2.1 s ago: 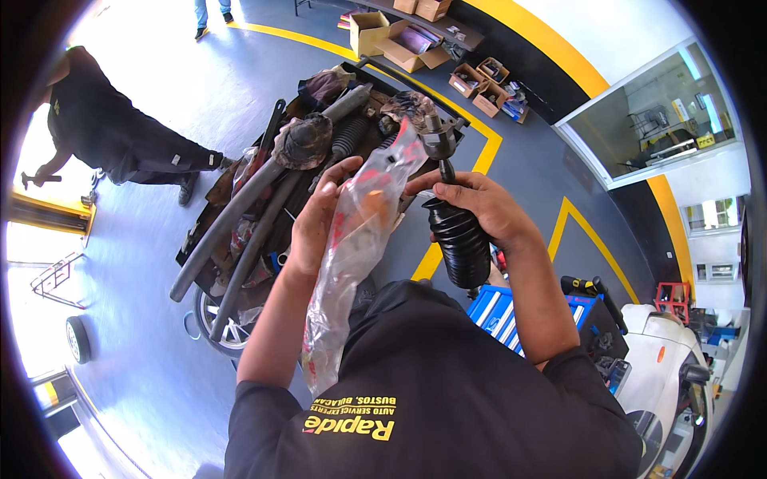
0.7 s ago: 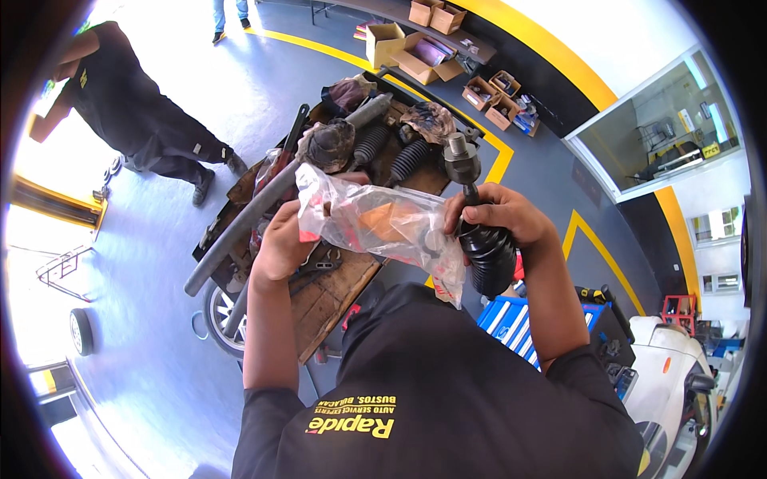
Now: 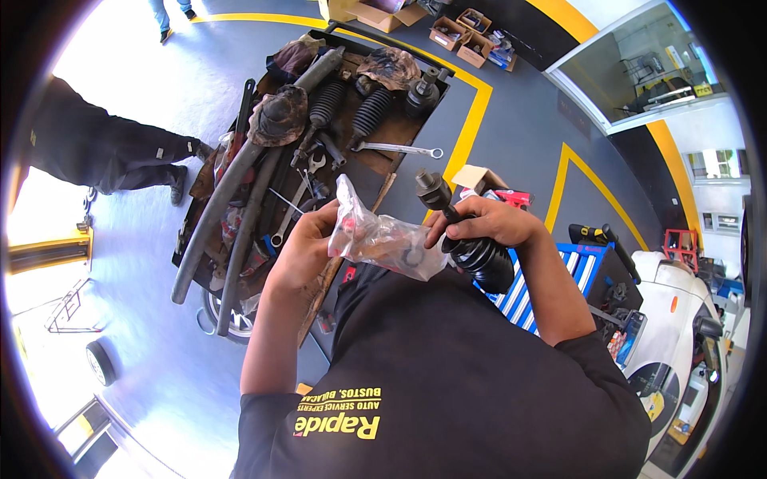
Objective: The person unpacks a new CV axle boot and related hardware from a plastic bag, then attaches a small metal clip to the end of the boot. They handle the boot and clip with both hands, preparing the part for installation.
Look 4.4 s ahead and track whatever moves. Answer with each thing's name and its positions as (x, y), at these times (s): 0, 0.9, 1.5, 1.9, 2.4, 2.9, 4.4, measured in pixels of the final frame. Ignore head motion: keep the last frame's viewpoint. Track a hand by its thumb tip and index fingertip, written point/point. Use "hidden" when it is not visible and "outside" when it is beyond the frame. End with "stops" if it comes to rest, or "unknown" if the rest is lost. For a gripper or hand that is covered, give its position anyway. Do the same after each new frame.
metal rod with black ribbed boot: (472, 249) (466, 264) (446, 267) (443, 265) (441, 266) (449, 261) (444, 249)
long clear plastic bag with red print: (383, 241) (388, 263) (378, 269) (355, 265) (358, 271) (351, 258) (345, 213)
left hand: (359, 226)/(366, 225) (375, 277)/(377, 268) (381, 285)/(378, 264) (335, 270)/(339, 266) (345, 281)/(344, 265) (322, 270)/(325, 261) (266, 214)/(285, 196)
right hand: (448, 239)/(431, 246) (444, 254)/(428, 260) (421, 259)/(411, 269) (413, 257)/(406, 267) (410, 259)/(404, 268) (416, 252)/(409, 261) (409, 228)/(396, 236)

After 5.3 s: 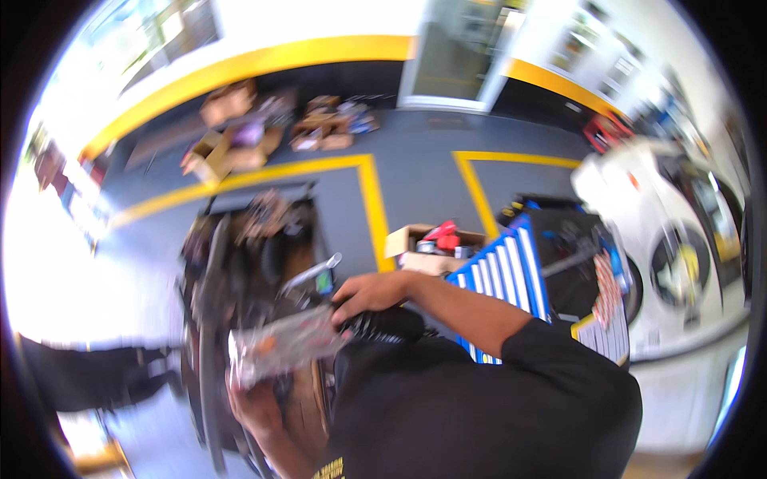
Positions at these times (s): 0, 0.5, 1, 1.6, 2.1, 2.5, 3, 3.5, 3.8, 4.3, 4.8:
metal rod with black ribbed boot: (374, 326) (328, 323) (290, 342) (293, 349) (322, 338) (333, 331) (317, 338) (311, 339) (311, 336) (311, 351) (320, 334)
long clear plastic bag with red print: (285, 344) (289, 347) (285, 379) (288, 383) (294, 368) (304, 369) (300, 373) (303, 370) (303, 364) (293, 382) (295, 412)
small metal clip: hidden hidden hidden (278, 445) (275, 420) hidden hidden hidden hidden (241, 438) (243, 341)
left hand: (234, 386)/(238, 358) (233, 417)/(237, 411) (244, 438)/(250, 436) (277, 434)/(273, 434) (275, 406)/(270, 413) (280, 407)/(282, 411) (281, 414)/(280, 423) (292, 412)/(283, 418) (292, 412)/(286, 414) (248, 435)/(231, 424) (256, 340)/(238, 331)
right hand: (337, 317)/(336, 308) (295, 326)/(303, 334) (258, 359)/(263, 353) (264, 363)/(270, 365) (293, 346)/(300, 350) (299, 336)/(306, 342) (285, 345)/(291, 351) (280, 347)/(287, 353) (281, 345)/(286, 351) (278, 357)/(281, 365) (292, 332)/(283, 341)

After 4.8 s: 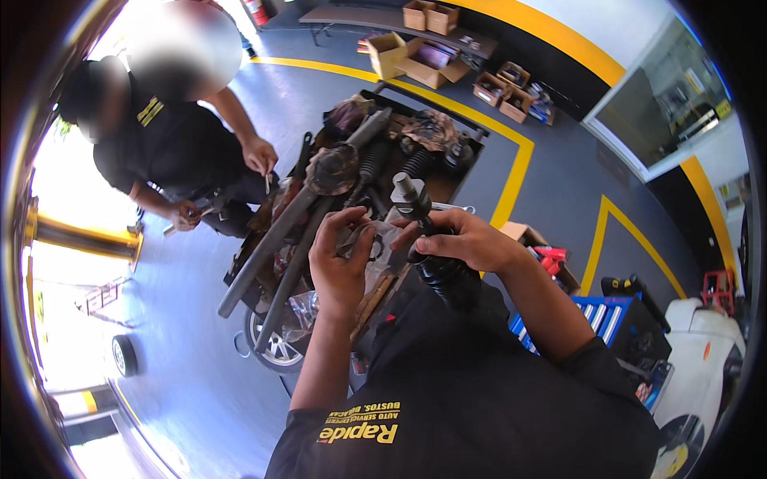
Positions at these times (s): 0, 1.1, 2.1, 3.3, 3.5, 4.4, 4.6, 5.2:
metal rod with black ribbed boot: (439, 266) (468, 187) (406, 135) (440, 29) (443, 21) (357, 8) (343, 9) (298, 20)
small clear bag with lock washer: (375, 243) (387, 249) (401, 223) (445, 105) (429, 76) (342, 59) (336, 57) (312, 46)
left hand: (370, 229)/(359, 210) (400, 255)/(378, 246) (401, 234)/(388, 227) (450, 107)/(436, 110) (435, 78)/(422, 82) (335, 59)/(331, 61) (328, 57)/(324, 58) (307, 47)/(305, 50)
right hand: (417, 247)/(399, 248) (429, 159)/(420, 173) (386, 92)/(375, 108) (416, 9)/(417, 15) (422, 1)/(423, 7) (336, 2)/(338, 6) (323, 5)/(325, 9) (281, 23)/(285, 26)

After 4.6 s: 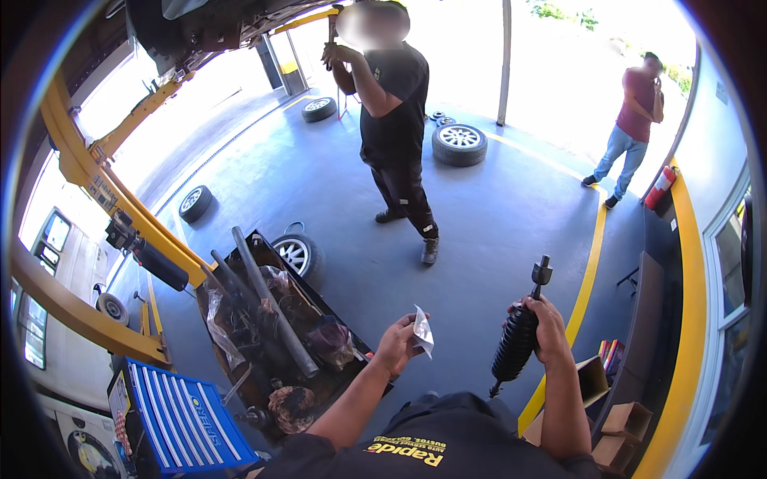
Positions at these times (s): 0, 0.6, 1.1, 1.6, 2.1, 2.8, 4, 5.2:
metal rod with black ribbed boot: (518, 336) (539, 260) (494, 215) (491, 190) (488, 148) (487, 150) (480, 180) (477, 181)
small clear bag with lock washer: (422, 332) (480, 295) (425, 230) (425, 209) (468, 150) (468, 153) (460, 187) (460, 189)
left hand: (418, 321)/(426, 316) (474, 286)/(476, 284) (416, 226)/(416, 224) (417, 204)/(415, 201) (461, 148)/(453, 147) (466, 151)/(460, 148) (464, 185)/(455, 179) (459, 185)/(452, 187)
right hand: (530, 299)/(524, 304) (529, 235)/(525, 243) (480, 196)/(477, 205) (476, 178)/(478, 187) (473, 140)/(475, 151) (471, 140)/(474, 154) (465, 175)/(462, 184) (464, 175)/(463, 183)

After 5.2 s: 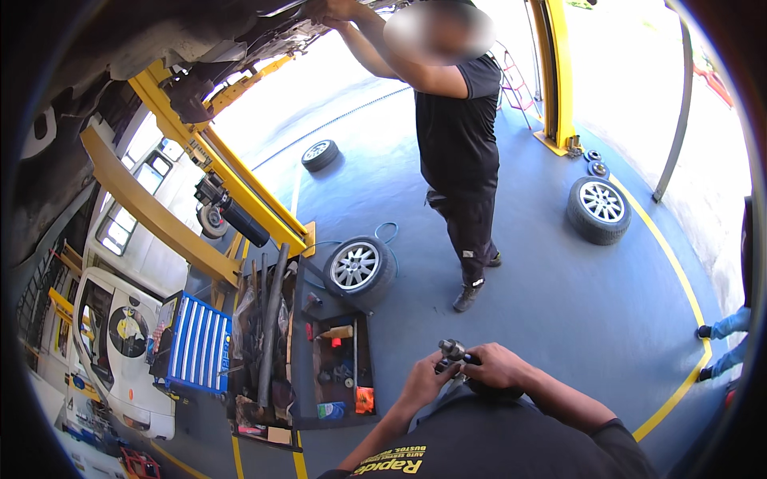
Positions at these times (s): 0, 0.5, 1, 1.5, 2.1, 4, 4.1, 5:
metal rod with black ribbed boot: (479, 378) (481, 380) (478, 385) (484, 386) (491, 387) (437, 389) (448, 396) (496, 400)
small clear bag with lock washer: (453, 374) (454, 378) (454, 383) (461, 383) (467, 391) (415, 380) (424, 384) (477, 373)
small metal clip: hidden hidden hidden hidden (445, 385) (372, 392) (380, 397) hidden
left hand: (459, 365)/(457, 357) (462, 367)/(460, 358) (459, 372)/(457, 363) (462, 375)/(461, 366) (460, 381)/(455, 379) (375, 391)/(379, 389) (384, 396)/(388, 394) (411, 388)/(414, 384)
right hand: (463, 367)/(467, 365) (465, 371)/(468, 368) (462, 375)/(466, 371) (467, 375)/(472, 373) (469, 376)/(477, 375) (421, 374)/(430, 380) (433, 378)/(440, 385) (488, 374)/(491, 383)

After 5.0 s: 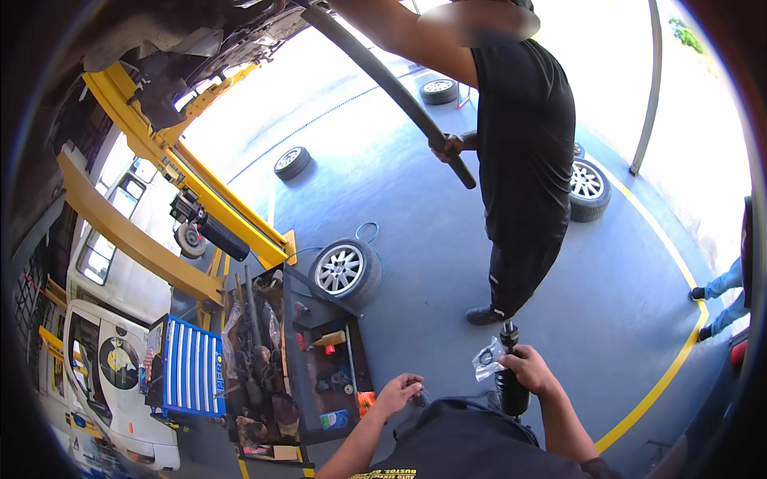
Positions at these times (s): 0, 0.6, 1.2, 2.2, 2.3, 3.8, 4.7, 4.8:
metal rod with black ribbed boot: (512, 383) (454, 409) (417, 426) (426, 424) (426, 423) (418, 425) (417, 427) hidden
small clear bag with lock washer: (488, 358) (434, 382) (400, 401) (406, 401) (406, 401) (399, 402) (398, 405) hidden
left hand: (419, 385)/(421, 381) (375, 384)/(380, 381) (363, 393)/(368, 390) (371, 392)/(377, 390) stops
right hand: (500, 358)/(503, 367) (444, 383)/(451, 392) (407, 400)/(416, 408) (413, 400)/(423, 407) (413, 400)/(423, 407) (405, 402)/(414, 408) (404, 403)/(413, 410) unknown

